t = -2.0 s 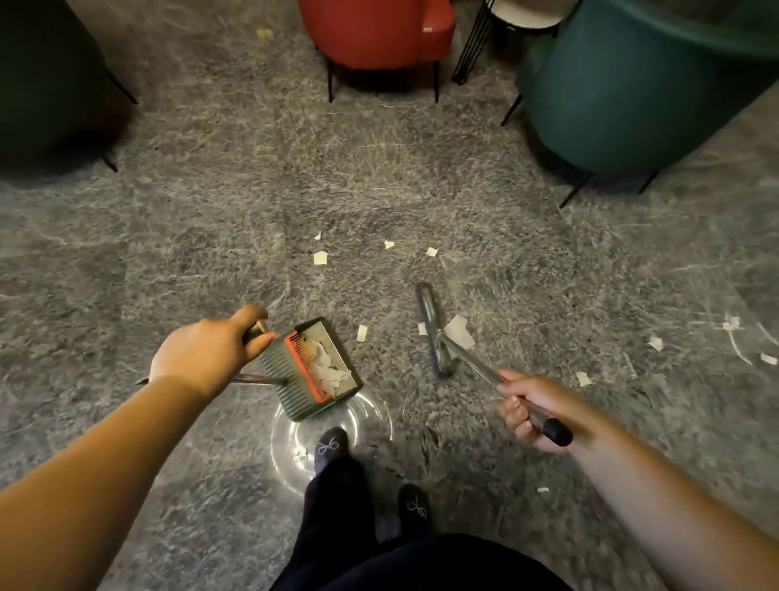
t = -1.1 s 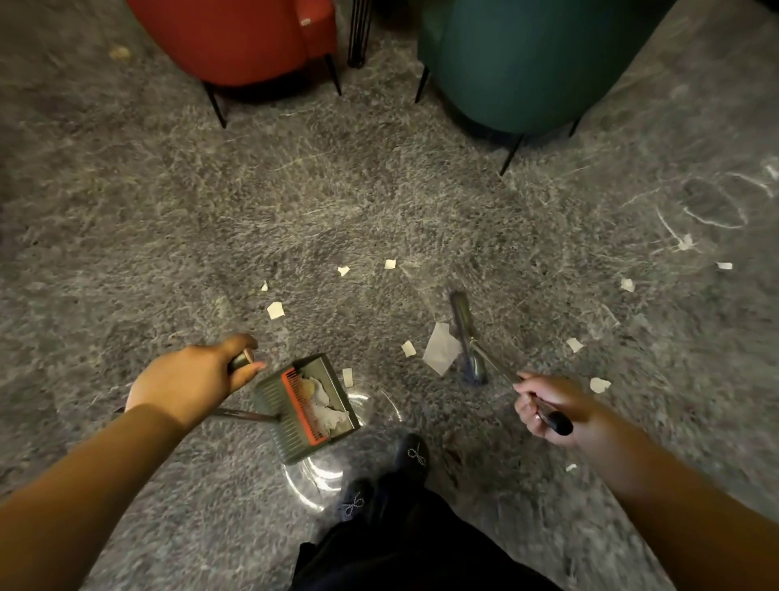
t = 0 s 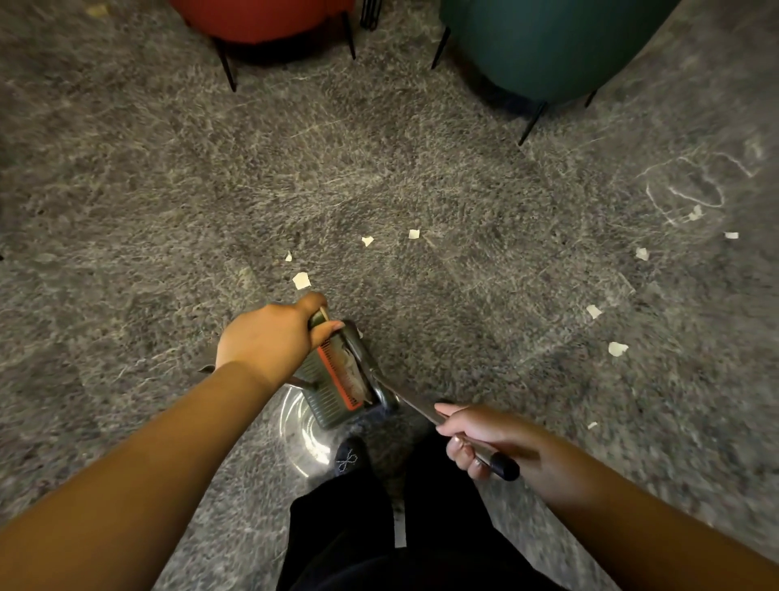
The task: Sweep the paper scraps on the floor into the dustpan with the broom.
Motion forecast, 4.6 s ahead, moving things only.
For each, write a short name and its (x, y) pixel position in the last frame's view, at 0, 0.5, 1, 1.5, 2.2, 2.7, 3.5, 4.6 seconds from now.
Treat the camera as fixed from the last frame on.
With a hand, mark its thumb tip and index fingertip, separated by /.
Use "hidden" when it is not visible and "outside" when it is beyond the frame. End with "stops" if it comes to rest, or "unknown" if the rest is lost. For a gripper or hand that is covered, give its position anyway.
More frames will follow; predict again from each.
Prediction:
green dustpan with orange comb: (336, 379) (276, 354) (185, 304) (154, 216) (204, 138) (107, 125) (164, 120) (531, 99)
broom with metal handle: (382, 379) (340, 332) (273, 257) (260, 212) (316, 189) (226, 171) (263, 168) (566, 180)
large white paper scrap: (356, 355) (308, 338) (220, 289) (190, 208) (237, 138) (149, 127) (199, 124) (545, 107)
left hand: (334, 322)/(319, 295) (230, 311)/(218, 292) (110, 272)/(100, 261) (72, 200)/(60, 202) (109, 103)/(101, 100) outside (55, 73)/(45, 75) (497, 43)/(477, 41)
right hand: (444, 427)/(433, 403) (431, 377)/(423, 355) (357, 282)/(350, 271) (324, 220)/(319, 219) (376, 211)/(372, 213) (306, 189)/(298, 186) (334, 193)/(331, 188) (624, 228)/(622, 227)

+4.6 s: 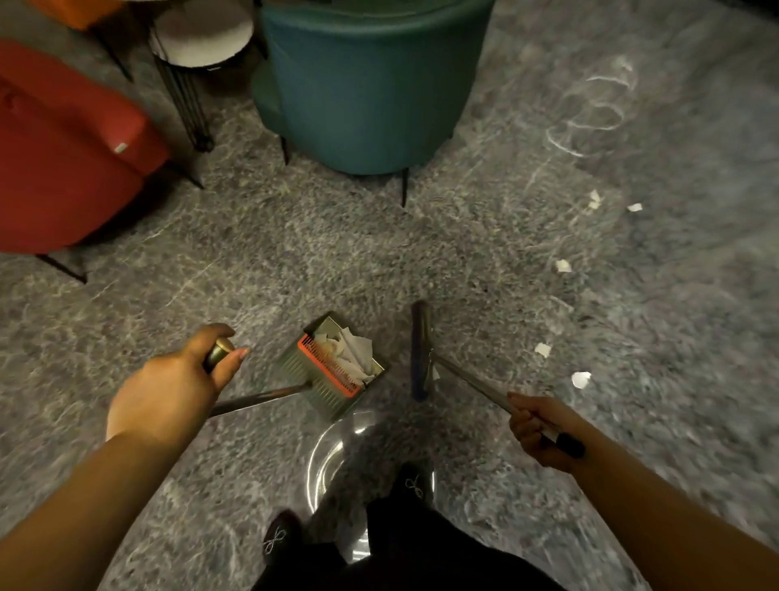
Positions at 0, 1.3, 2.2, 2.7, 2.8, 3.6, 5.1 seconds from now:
green dustpan with orange comb: (331, 366) (613, 255) (723, 306) (706, 287) (704, 286) (700, 302) (718, 314)
broom with metal handle: (433, 357) (696, 331) (757, 380) (690, 327) (689, 323) (761, 394) (720, 409)
large white paper scrap: (358, 350) (636, 268) (744, 322) hidden hidden hidden hidden
left hand: (250, 350)/(237, 327) (598, 208)/(592, 195) (761, 267)/(747, 251) (746, 255)/(735, 243) (747, 257)/(732, 246) (761, 281)/(754, 275) (754, 279)/(734, 270)
right hand: (514, 400)/(511, 405) (733, 418)/(721, 408) (760, 438)/(741, 434) (705, 393)/(691, 382) (706, 391)/(690, 381) (740, 462)/(726, 461) (689, 467)/(692, 473)

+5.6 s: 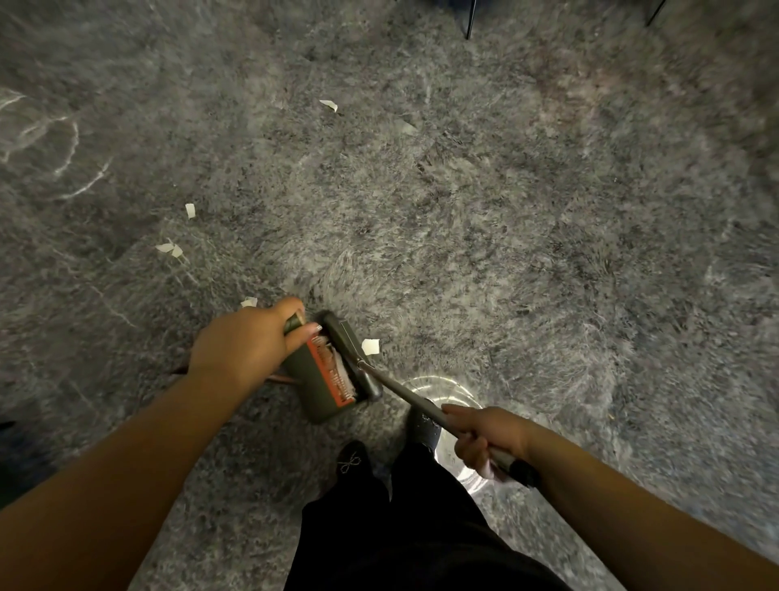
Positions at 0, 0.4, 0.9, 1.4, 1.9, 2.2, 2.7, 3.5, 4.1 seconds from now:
green dustpan with orange comb: (327, 373) (319, 376) (298, 365) (289, 363) (272, 366) (266, 362) (257, 369) (224, 331) (112, 295)
broom with metal handle: (364, 366) (383, 338) (372, 318) (319, 342) (360, 314) (338, 321) (299, 335) (293, 260) (193, 210)
left hand: (310, 323)/(295, 309) (288, 323)/(275, 304) (271, 319)/(257, 309) (269, 319)/(254, 308) (255, 323)/(247, 306) (242, 326)/(235, 307) (227, 332)/(224, 312) (132, 341)/(113, 337) (10, 307)/outside
right hand: (446, 416)/(441, 413) (472, 400)/(463, 389) (428, 370)/(422, 361) (408, 380)/(400, 377) (430, 368)/(423, 358) (397, 368)/(393, 367) (397, 377)/(388, 368) (385, 271)/(375, 270) (275, 193)/(271, 199)

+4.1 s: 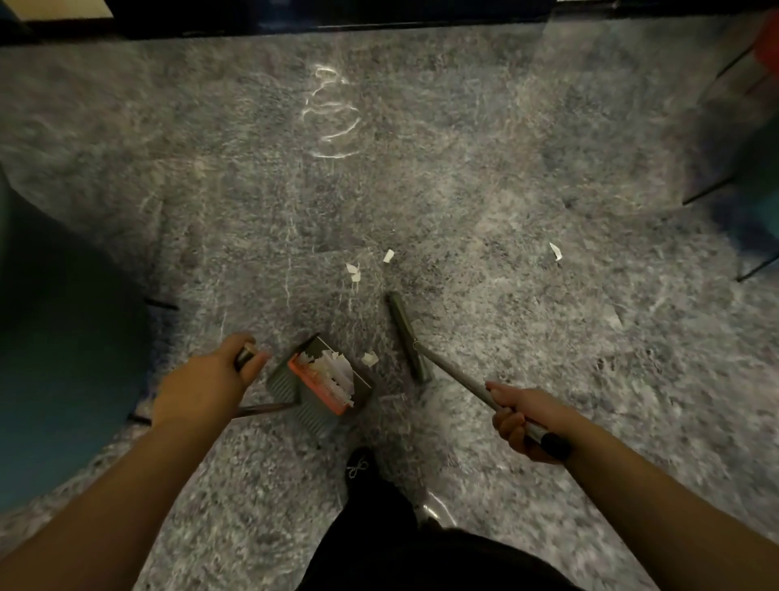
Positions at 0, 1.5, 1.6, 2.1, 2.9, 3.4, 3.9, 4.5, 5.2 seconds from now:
green dustpan with orange comb: (320, 385) (332, 251) (330, 252) (317, 267) (305, 308) (383, 242) (531, 174) (625, 111) (650, 98)
broom with metal handle: (417, 346) (392, 196) (384, 206) (367, 259) (340, 305) (423, 241) (576, 177) (671, 139) (707, 125)
curved white paper scrap: (555, 251) (555, 251) (555, 251) (555, 251) (555, 251) (555, 251) (555, 251) (655, 132) (671, 119)
left hand: (264, 354)/(251, 346) (291, 243)/(275, 244) (289, 244)/(273, 247) (286, 236)/(272, 242) (274, 272)/(256, 275) (347, 224)/(333, 219) (501, 142)/(486, 138) (612, 78)/(598, 76) (667, 73)/(658, 72)
right hand: (493, 395)/(482, 386) (437, 209)/(431, 214) (435, 218)/(428, 222) (426, 280)/(416, 284) (404, 317)/(401, 326) (484, 278)/(476, 286) (628, 215)/(623, 222) (714, 168)/(698, 183) (725, 153)/(725, 152)

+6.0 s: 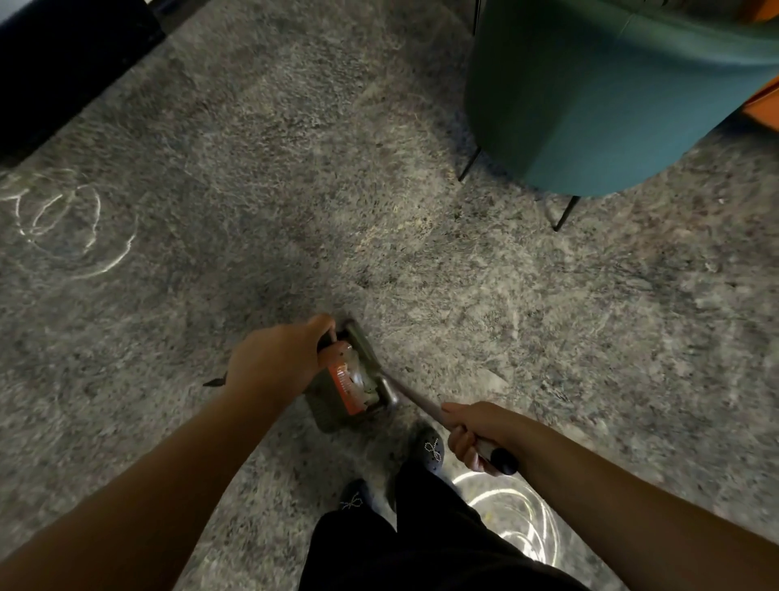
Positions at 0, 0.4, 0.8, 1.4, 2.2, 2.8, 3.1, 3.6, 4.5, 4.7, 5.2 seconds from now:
green dustpan with orange comb: (344, 384) (348, 392) (345, 400) (397, 458) outside outside outside outside outside outside hidden
broom with metal handle: (382, 373) (392, 378) (404, 376) (455, 446) outside outside outside outside outside outside outside
left hand: (341, 341)/(323, 336) (338, 344)/(321, 337) (330, 354)/(314, 345) (397, 426)/(384, 379) outside outside outside outside outside unknown
right hand: (445, 421)/(439, 406) (457, 413)/(463, 419) (464, 421)/(460, 424) (497, 545)/(488, 568) outside outside outside outside outside outside unknown

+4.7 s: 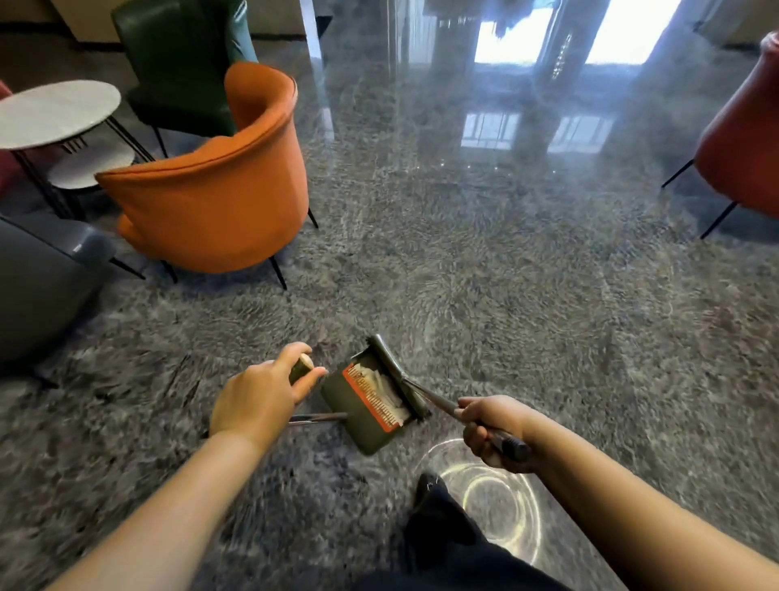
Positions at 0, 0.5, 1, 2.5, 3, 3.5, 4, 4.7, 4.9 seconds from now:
green dustpan with orange comb: (369, 400) (369, 209) (370, 124) outside outside outside outside outside outside
broom with metal handle: (408, 381) (395, 221) (391, 135) (337, 8) outside outside outside outside outside
left hand: (324, 361)/(310, 343) (337, 185)/(326, 185) (348, 101)/(339, 103) outside outside outside outside outside outside
right hand: (462, 410)/(452, 393) (439, 239)/(432, 233) (423, 145)/(418, 140) (357, 13)/(352, 9) outside outside outside outside outside

